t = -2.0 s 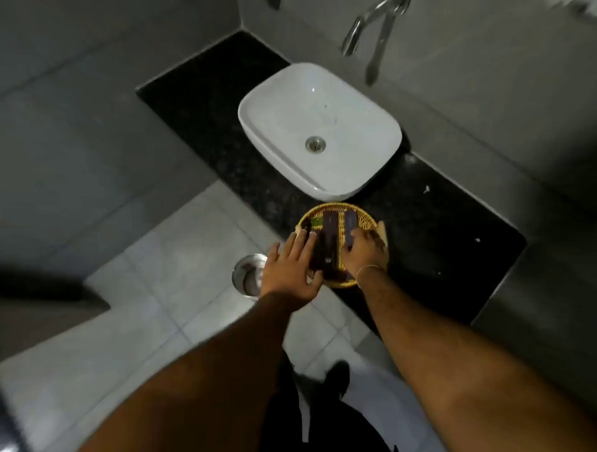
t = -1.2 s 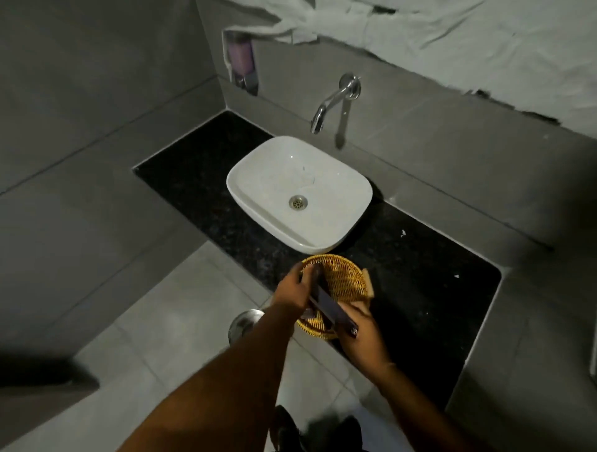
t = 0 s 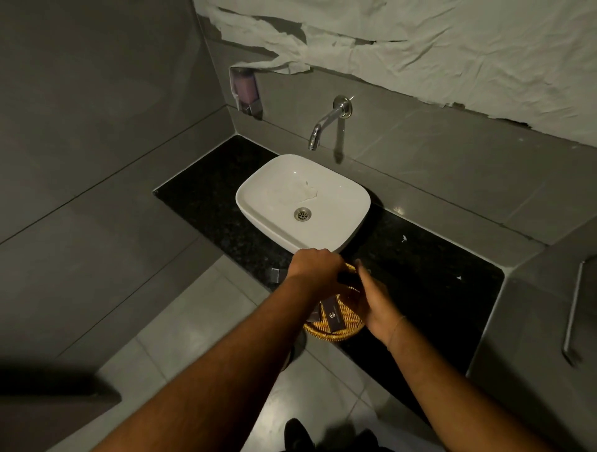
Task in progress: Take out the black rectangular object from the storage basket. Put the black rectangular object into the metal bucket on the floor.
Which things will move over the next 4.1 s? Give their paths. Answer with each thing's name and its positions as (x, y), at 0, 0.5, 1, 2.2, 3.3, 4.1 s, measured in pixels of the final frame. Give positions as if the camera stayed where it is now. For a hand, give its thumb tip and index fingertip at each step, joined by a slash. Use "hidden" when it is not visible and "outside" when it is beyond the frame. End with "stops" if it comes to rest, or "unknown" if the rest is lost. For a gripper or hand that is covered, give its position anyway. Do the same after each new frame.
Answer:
long black rectangular box: (319, 277) (317, 286) (320, 297) (340, 271) (333, 238) (341, 244)
left hand: (349, 286)/(343, 267) (339, 302)/(323, 283) (336, 299)/(324, 287) (355, 243)/(347, 227) (331, 207)/(321, 195) (340, 214)/(333, 197)
right hand: (354, 264)/(345, 270) (347, 290)/(332, 294) (336, 308)/(327, 308) (343, 295)/(330, 303) (345, 282)/(336, 279) (356, 284)/(343, 281)

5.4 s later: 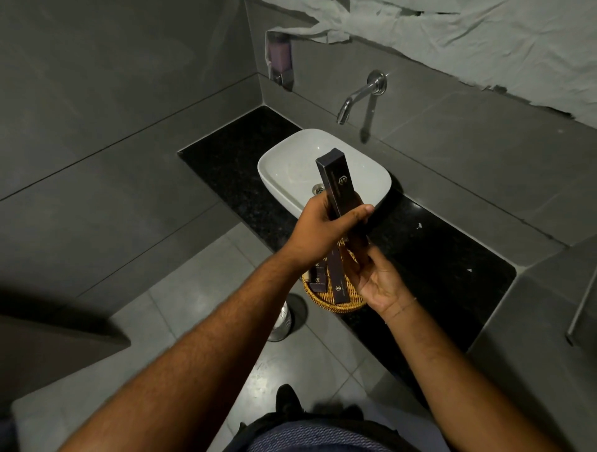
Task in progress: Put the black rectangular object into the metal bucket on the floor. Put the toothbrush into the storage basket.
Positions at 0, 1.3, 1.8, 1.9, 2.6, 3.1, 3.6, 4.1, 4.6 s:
long black rectangular box: (343, 198) (284, 208) (249, 316) hidden hidden hidden hidden hidden hidden
white toothbrush: hidden (336, 270) (329, 310) (327, 319) (320, 290) (338, 272) (343, 270) (352, 285) (358, 277)
small toothpaste tube: hidden (343, 277) (345, 322) (341, 327) (334, 296) (350, 261) (367, 271) (365, 281) (362, 276)
left hand: (361, 210)/(354, 208) (294, 198)/(295, 197) (257, 312)/(258, 315) unknown
right hand: (360, 245)/(348, 239) (339, 270)/(338, 288) (343, 310)/(340, 330) (342, 321)/(339, 336) (338, 290)/(333, 308) (352, 258)/(344, 268) (364, 270)/(362, 272) (369, 282)/(365, 289) (363, 280)/(366, 286)

